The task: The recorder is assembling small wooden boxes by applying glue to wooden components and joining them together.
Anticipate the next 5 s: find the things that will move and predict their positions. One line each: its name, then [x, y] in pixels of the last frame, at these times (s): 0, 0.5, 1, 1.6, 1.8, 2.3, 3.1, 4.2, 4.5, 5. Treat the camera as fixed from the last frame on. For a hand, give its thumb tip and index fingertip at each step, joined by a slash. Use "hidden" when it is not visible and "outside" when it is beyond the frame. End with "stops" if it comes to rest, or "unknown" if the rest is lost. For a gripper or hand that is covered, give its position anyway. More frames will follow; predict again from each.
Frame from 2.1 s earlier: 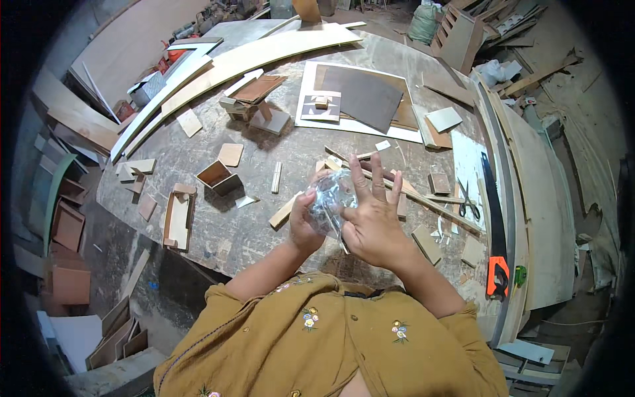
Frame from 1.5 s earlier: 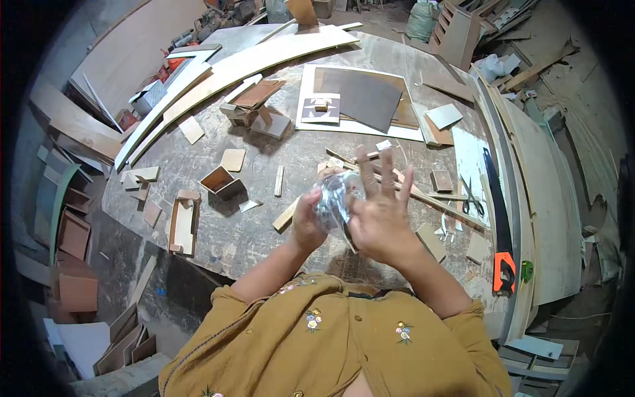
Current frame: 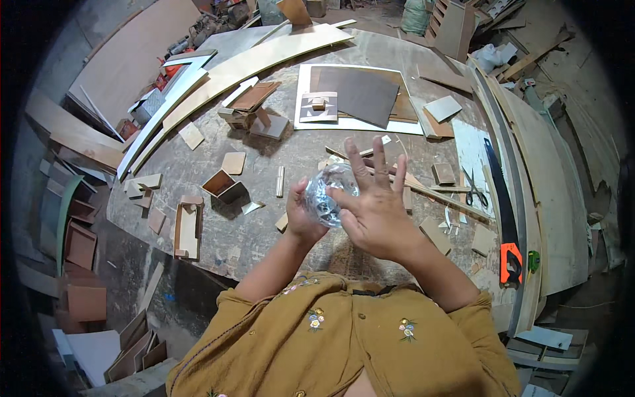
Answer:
clear plastic glue cup with stick: [329, 196] [326, 200] [329, 203] [323, 188] [303, 171] [301, 158] stops
short plywood block: [282, 222] [282, 222] [282, 222] [282, 222] [282, 222] [282, 222] [314, 206] [343, 240] stops
left hand: [300, 180]/[335, 171] [304, 182]/[339, 176] [312, 184]/[346, 180] [286, 177]/[324, 172] [283, 164]/[304, 152] [297, 161]/[282, 147] [314, 216]/[307, 201] [339, 236]/[343, 236] [337, 216]/[355, 225] [345, 237]/[352, 240]
right hand: [346, 216]/[336, 200] [345, 224]/[321, 206] [348, 225]/[331, 216] [373, 215]/[362, 187] [409, 212]/[402, 184] [405, 228]/[406, 206] [402, 232]/[391, 208] [361, 237]/[358, 225] [363, 214]/[361, 216] [368, 239]/[365, 227]

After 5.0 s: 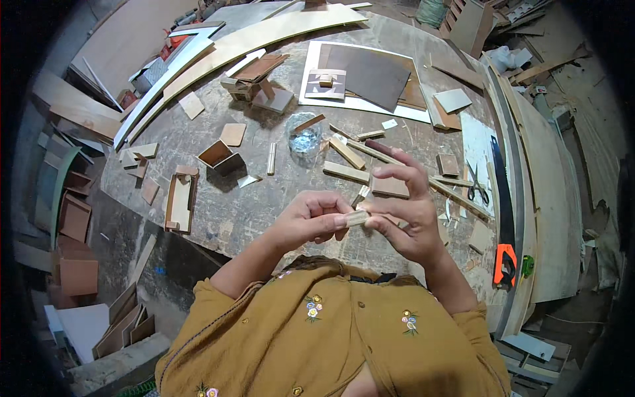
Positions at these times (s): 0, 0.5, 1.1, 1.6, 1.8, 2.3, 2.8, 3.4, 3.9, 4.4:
short plywood block: [352, 218] [350, 237] [356, 227] [362, 214] [361, 210] [360, 205] [377, 208] [437, 232] [420, 228] [410, 228]
L-shaped plywood assembly: [361, 196] [361, 196] [361, 196] [361, 196] [361, 196] [361, 196] [361, 196] [361, 196] [361, 196] [382, 210]
left hand: [345, 219]/[351, 222] [348, 245]/[354, 236] [355, 240]/[355, 222] [356, 226]/[355, 210] [356, 222]/[353, 206] [360, 217]/[350, 206] [366, 219]/[376, 206] [390, 251]/[390, 248] [348, 240]/[342, 234] [367, 240]/[385, 226]
right hand: [369, 222]/[366, 209] [368, 254]/[374, 236] [384, 238]/[394, 234] [384, 225]/[392, 211] [383, 220]/[382, 203] [381, 217]/[377, 205] [393, 229]/[400, 217] [423, 231]/[439, 214] [406, 231]/[421, 215] [397, 235]/[414, 212]

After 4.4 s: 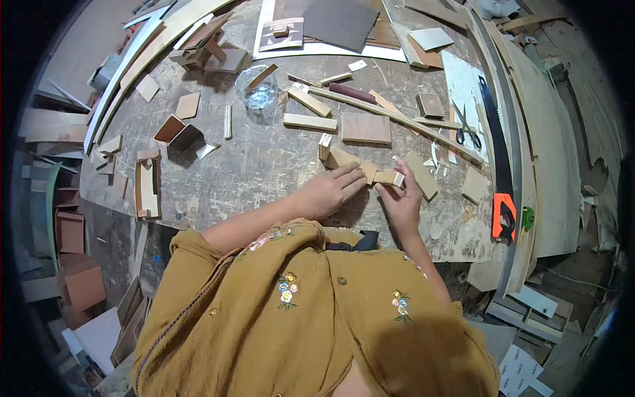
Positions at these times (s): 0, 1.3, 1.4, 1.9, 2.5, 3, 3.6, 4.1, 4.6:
short plywood block: [389, 179] [387, 178] [386, 177] [385, 182] [388, 176] [390, 164] [387, 149] [386, 150] [367, 138]
left hand: [345, 196]/[362, 178] [316, 174]/[311, 154] [320, 172]/[315, 155] [321, 171]/[313, 164] [318, 171]/[316, 141] [313, 173]/[315, 146] [317, 181]/[320, 167] [321, 183]/[326, 158] [329, 201]/[339, 137]
right hand: [378, 186]/[395, 160] [377, 187]/[393, 160] [377, 186]/[391, 157] [378, 189]/[387, 168] [379, 186]/[391, 156] [385, 179]/[402, 149] [385, 166]/[397, 133] [378, 170]/[397, 138] [370, 158]/[380, 115]

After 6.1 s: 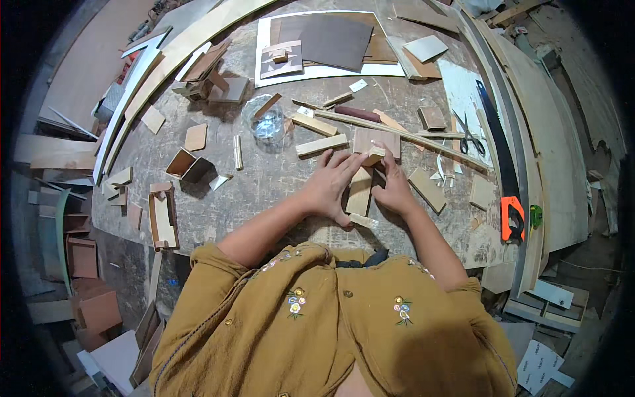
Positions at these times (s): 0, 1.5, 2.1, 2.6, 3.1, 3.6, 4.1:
flat rectangular plywood plank: [428, 190] [423, 185] [405, 185] [391, 187] [387, 185] stops
left hand: [346, 223]/[364, 153] [348, 220]/[361, 151] [355, 216]/[359, 147] [356, 216]/[360, 148] [356, 219]/[362, 149] [374, 226]/[368, 138] [375, 230]/[370, 144]
right hand: [377, 185]/[376, 142] [418, 194]/[441, 157] [400, 188]/[428, 149] [392, 196]/[408, 149] [389, 192]/[408, 143] [389, 191]/[408, 141] [388, 186]/[408, 141]

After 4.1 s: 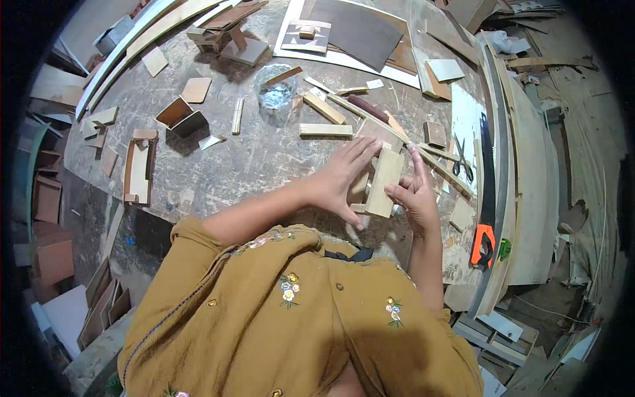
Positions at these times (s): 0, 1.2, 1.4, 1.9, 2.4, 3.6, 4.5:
L-shaped plywood assembly: [358, 192] [356, 178] [356, 177] [356, 177] [356, 176] [356, 175] [356, 183]
left hand: [361, 227]/[378, 143] [358, 223]/[368, 209] [366, 227]/[372, 212] [372, 217]/[368, 214] [370, 217]/[372, 209] [372, 211]/[373, 204] [345, 217]/[359, 198]
right hand: [385, 188]/[411, 150] [383, 189]/[408, 151] [383, 191]/[408, 151] [382, 189]/[412, 151] [398, 162]/[431, 133] [414, 154]/[416, 135] [386, 174]/[414, 146]

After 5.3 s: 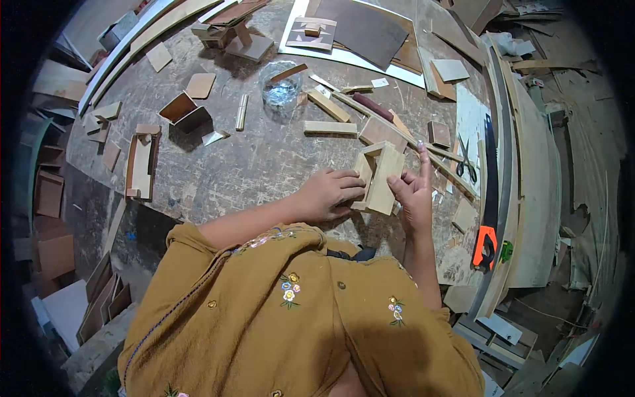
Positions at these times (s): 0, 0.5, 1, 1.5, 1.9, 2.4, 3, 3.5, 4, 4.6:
flat rectangular plywood plank: [385, 180] [385, 179] [390, 179] [399, 178] [396, 183] [395, 181] [397, 178] [393, 179] [391, 180] [388, 181]
right hand: [390, 177]/[420, 148] [392, 175]/[419, 147] [395, 176]/[423, 148] [402, 174]/[427, 150] [398, 179]/[420, 151] [398, 179]/[418, 151] [400, 174]/[423, 147] [396, 177]/[418, 149] stops

